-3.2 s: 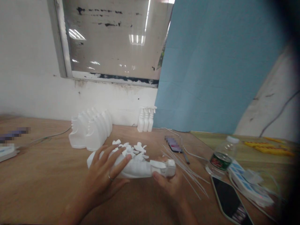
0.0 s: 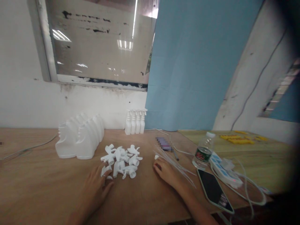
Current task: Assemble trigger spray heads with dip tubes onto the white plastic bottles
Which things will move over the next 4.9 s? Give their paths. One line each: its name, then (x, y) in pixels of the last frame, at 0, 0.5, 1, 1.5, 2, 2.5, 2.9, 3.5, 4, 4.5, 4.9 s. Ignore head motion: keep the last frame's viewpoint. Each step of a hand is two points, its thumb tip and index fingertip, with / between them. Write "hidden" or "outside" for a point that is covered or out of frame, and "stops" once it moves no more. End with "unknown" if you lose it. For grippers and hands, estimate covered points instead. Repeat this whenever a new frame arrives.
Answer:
white trigger spray head: (106, 171) (111, 178) (124, 190) (123, 192) (126, 192) (127, 194) (129, 191) (129, 192) stops
thin translucent dip tube: hidden hidden hidden hidden hidden hidden hidden (174, 158) (142, 157) (140, 156) (144, 160)
left hand: (109, 179)/(112, 170) (112, 180)/(109, 186) (125, 191)/(122, 191) (123, 194)/(125, 183) (124, 200)/(128, 188) (123, 198)/(129, 186) (124, 200)/(128, 188) (122, 200)/(127, 185) (121, 201)/(127, 183) (121, 201)/(127, 182) (121, 200)/(127, 185)
right hand: (156, 164)/(154, 167) (158, 156)/(155, 157) (155, 153)/(153, 153) (130, 201)/(124, 188) (131, 198)/(125, 191) (132, 199)/(124, 187) (166, 165)/(163, 166) (175, 166)/(175, 167) (130, 176)/(132, 180) (129, 180)/(130, 184) (130, 183)/(131, 189)

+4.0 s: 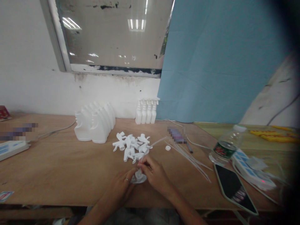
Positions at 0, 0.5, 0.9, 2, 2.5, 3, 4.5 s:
white plastic bottle: (98, 130) (98, 130) (98, 130) (99, 129) (99, 128) (106, 138) (115, 159)
white trigger spray head: (138, 177) (138, 178) (137, 178) (160, 166) (177, 161) (182, 155) (164, 157)
thin translucent dip tube: (152, 146) (150, 146) (154, 149) (150, 139) (152, 148) (145, 138) (149, 158)
left hand: (131, 183)/(137, 169) (131, 183)/(137, 168) (131, 183)/(136, 171) (106, 124)/(96, 118) (104, 130)/(94, 121) (109, 143)/(108, 130) (124, 169)/(133, 151)
right hand: (139, 163)/(141, 167) (138, 167)/(139, 170) (139, 169)/(141, 174) (161, 168)/(160, 157) (171, 162)/(167, 154) (182, 158)/(174, 153) (161, 161)/(158, 161)

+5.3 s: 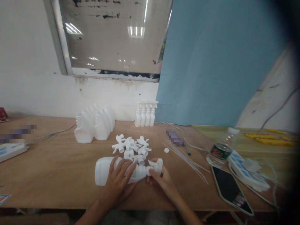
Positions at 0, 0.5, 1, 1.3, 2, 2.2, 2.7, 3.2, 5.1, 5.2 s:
white plastic bottle: (117, 172) (117, 172) (118, 171) (118, 171) (118, 172) (118, 172) (118, 172) (119, 173) (132, 115) (132, 115)
white trigger spray head: (156, 167) (155, 168) (155, 167) (155, 167) (156, 169) (155, 169) (156, 170) (157, 169) (133, 104) (133, 105)
left hand: (134, 179)/(137, 164) (134, 180)/(137, 165) (134, 180)/(137, 164) (135, 180)/(138, 165) (136, 180)/(137, 165) (136, 180)/(137, 165) (136, 181)/(138, 167) (136, 181)/(138, 164) (132, 120)/(129, 118) unknown
right hand: (150, 168)/(150, 164) (150, 169)/(151, 164) (149, 170)/(151, 162) (149, 169)/(150, 165) (147, 172)/(149, 170) (148, 175)/(148, 169) (148, 174)/(148, 169) (150, 169)/(149, 173) (180, 158)/(185, 151) (180, 158)/(186, 151)

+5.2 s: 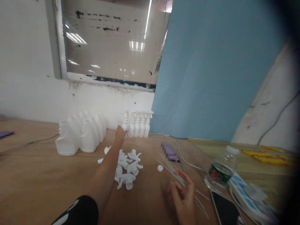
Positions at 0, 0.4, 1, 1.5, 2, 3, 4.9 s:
white trigger spray head: hidden hidden (127, 180) (128, 182) (132, 185) (119, 199) (124, 200)
right hand: (172, 181)/(179, 171) (172, 180)/(178, 172) (162, 171)/(159, 168) (161, 169)/(158, 170) (160, 167)/(161, 171) (127, 210)/(118, 194) (172, 179)/(167, 173)

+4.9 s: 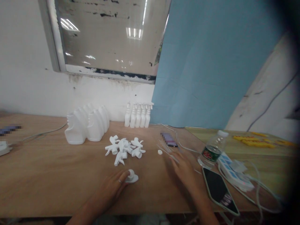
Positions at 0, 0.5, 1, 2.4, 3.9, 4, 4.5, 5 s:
white plastic bottle: (75, 131) (75, 131) (75, 131) (75, 131) (75, 129) (73, 130) (95, 148) (103, 155)
white trigger spray head: (131, 178) (131, 179) (131, 178) (131, 178) (168, 163) (169, 164) (196, 162) (188, 163)
thin translucent dip tube: hidden hidden (183, 156) (148, 154) (141, 146) (142, 149) (153, 145) (152, 154)
left hand: (126, 183)/(130, 174) (126, 187)/(129, 174) (124, 183)/(127, 172) (123, 184)/(129, 175) (83, 130)/(68, 125) (82, 132)/(69, 126) (96, 153)/(96, 139) (99, 162)/(103, 146)
right hand: (172, 160)/(168, 156) (186, 163)/(184, 165) (179, 157)/(178, 159) (131, 168)/(132, 173) (161, 165)/(163, 157) (163, 165)/(163, 157) (196, 165)/(190, 158) (189, 165)/(183, 159)

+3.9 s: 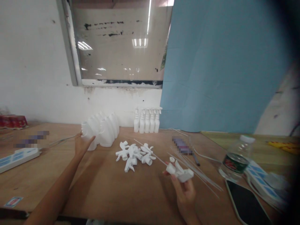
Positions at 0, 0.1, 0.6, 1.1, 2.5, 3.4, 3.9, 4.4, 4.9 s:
white plastic bottle: (89, 136) (87, 136) (106, 153) (112, 160) (126, 178) (126, 181) stops
white trigger spray head: (180, 172) (181, 173) (211, 171) (201, 172) (161, 176) (161, 179) stops
thin translucent dip tube: (150, 152) (151, 155) (161, 152) (161, 161) hidden hidden hidden hidden hidden
left hand: (95, 136)/(83, 132) (95, 138)/(84, 132) (107, 158)/(106, 145) (110, 167)/(112, 151) (131, 193)/(128, 161) (126, 190)/(127, 165) stops
right hand: (172, 174)/(173, 165) (173, 173)/(174, 164) (211, 175)/(203, 167) (202, 175)/(195, 167) (153, 180)/(153, 175) (153, 182)/(157, 172) (152, 181)/(158, 172) unknown

